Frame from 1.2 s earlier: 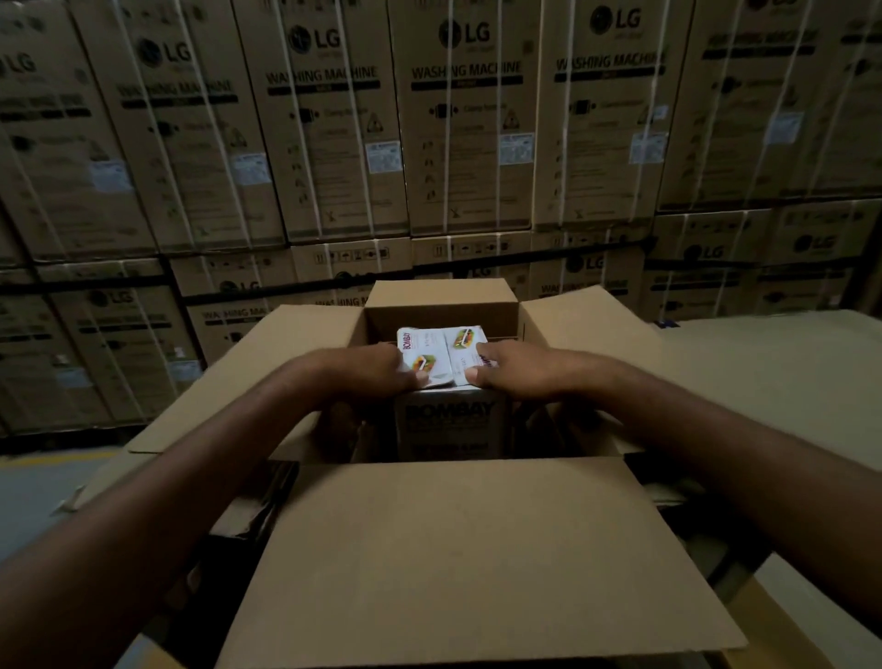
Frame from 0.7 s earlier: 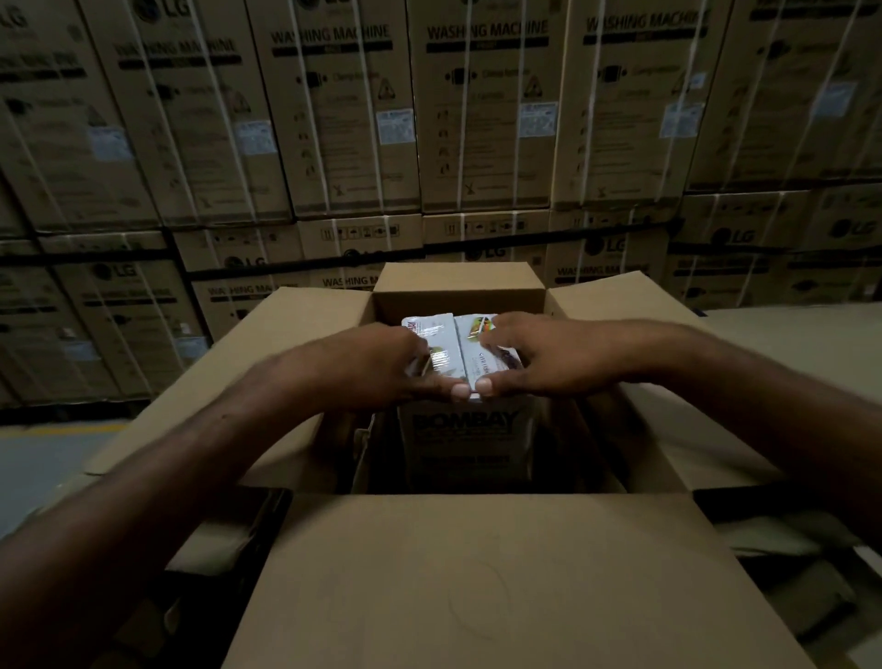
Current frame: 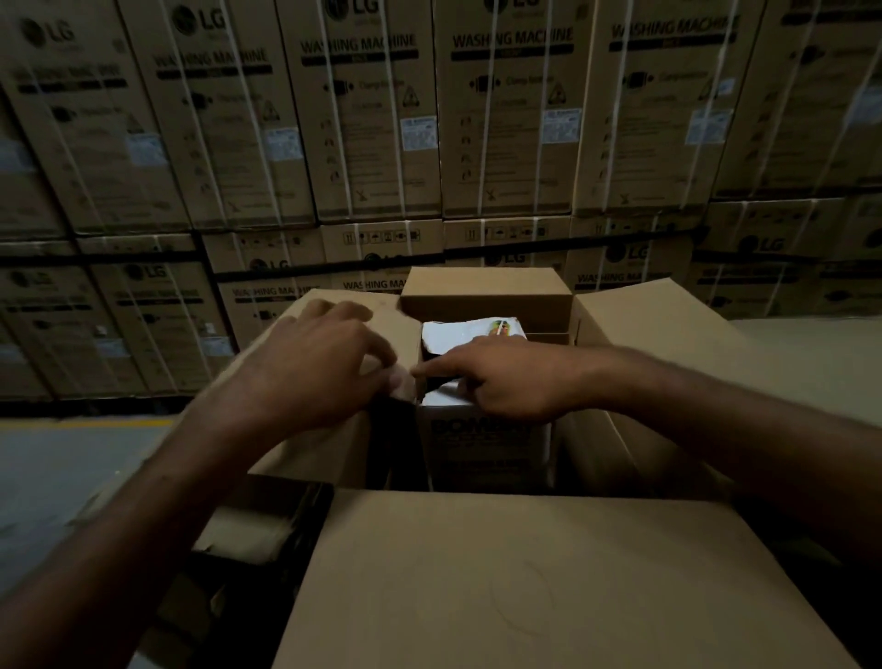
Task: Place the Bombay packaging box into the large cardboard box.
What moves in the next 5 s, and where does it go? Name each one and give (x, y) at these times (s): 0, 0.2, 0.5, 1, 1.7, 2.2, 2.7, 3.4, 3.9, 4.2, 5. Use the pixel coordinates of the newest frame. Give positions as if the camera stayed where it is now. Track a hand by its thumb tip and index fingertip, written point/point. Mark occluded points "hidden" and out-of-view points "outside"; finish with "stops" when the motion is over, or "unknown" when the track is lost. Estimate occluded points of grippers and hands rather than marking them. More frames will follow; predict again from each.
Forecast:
small white Bombay packaging box: (482, 397) (500, 400) (501, 397) (506, 399) (496, 395) (512, 411) (508, 406) (504, 394) (508, 399) (506, 407) (500, 409)
left hand: (400, 379)/(401, 352) (439, 388)/(443, 365) (488, 395)/(504, 378) (500, 427)/(535, 362) (460, 369)/(457, 347) (462, 330)/(473, 350) (465, 448)/(474, 409) (474, 386)/(483, 352) (476, 396)/(469, 307) (460, 371)/(464, 329) (459, 440)/(457, 445)
right hand: (462, 384)/(413, 369) (493, 354)/(464, 351) (542, 355)/(493, 344) (605, 330)/(578, 326) (547, 358)/(566, 391) (560, 317)/(552, 381) (561, 439)/(554, 408) (539, 371)/(489, 335) (536, 361)/(507, 324) (534, 354)/(502, 319) (540, 392)/(524, 373)

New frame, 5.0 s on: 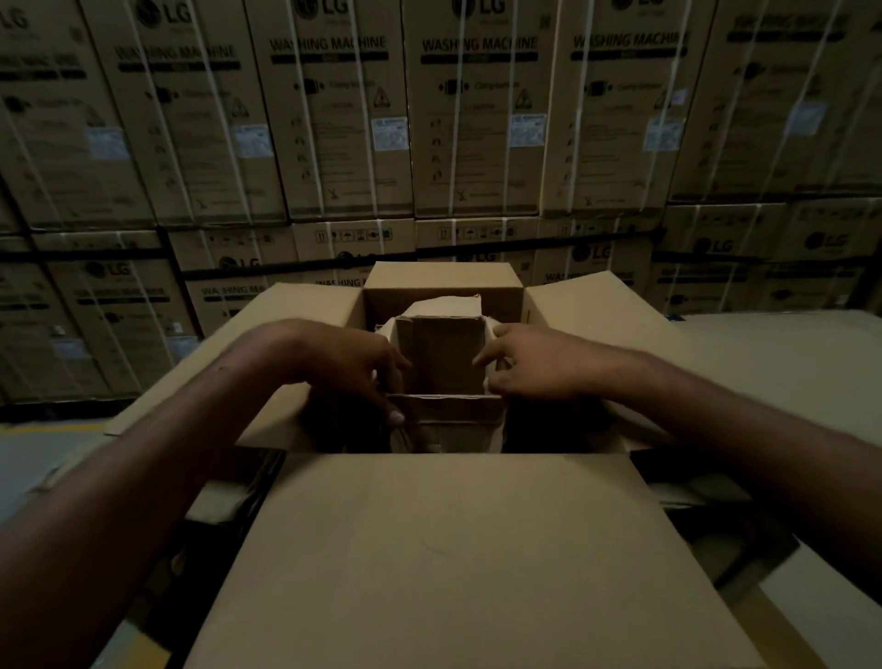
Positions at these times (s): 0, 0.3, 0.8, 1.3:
small white Bombay packaging box: (445, 386) (446, 386) (447, 387) (478, 411)
left hand: (407, 414)/(406, 418) (407, 414)/(412, 417) (418, 404)/(424, 405) (456, 488)/(458, 440)
right hand: (483, 372)/(472, 357) (488, 377)/(480, 371) (489, 370)/(489, 372) (557, 419)/(553, 427)

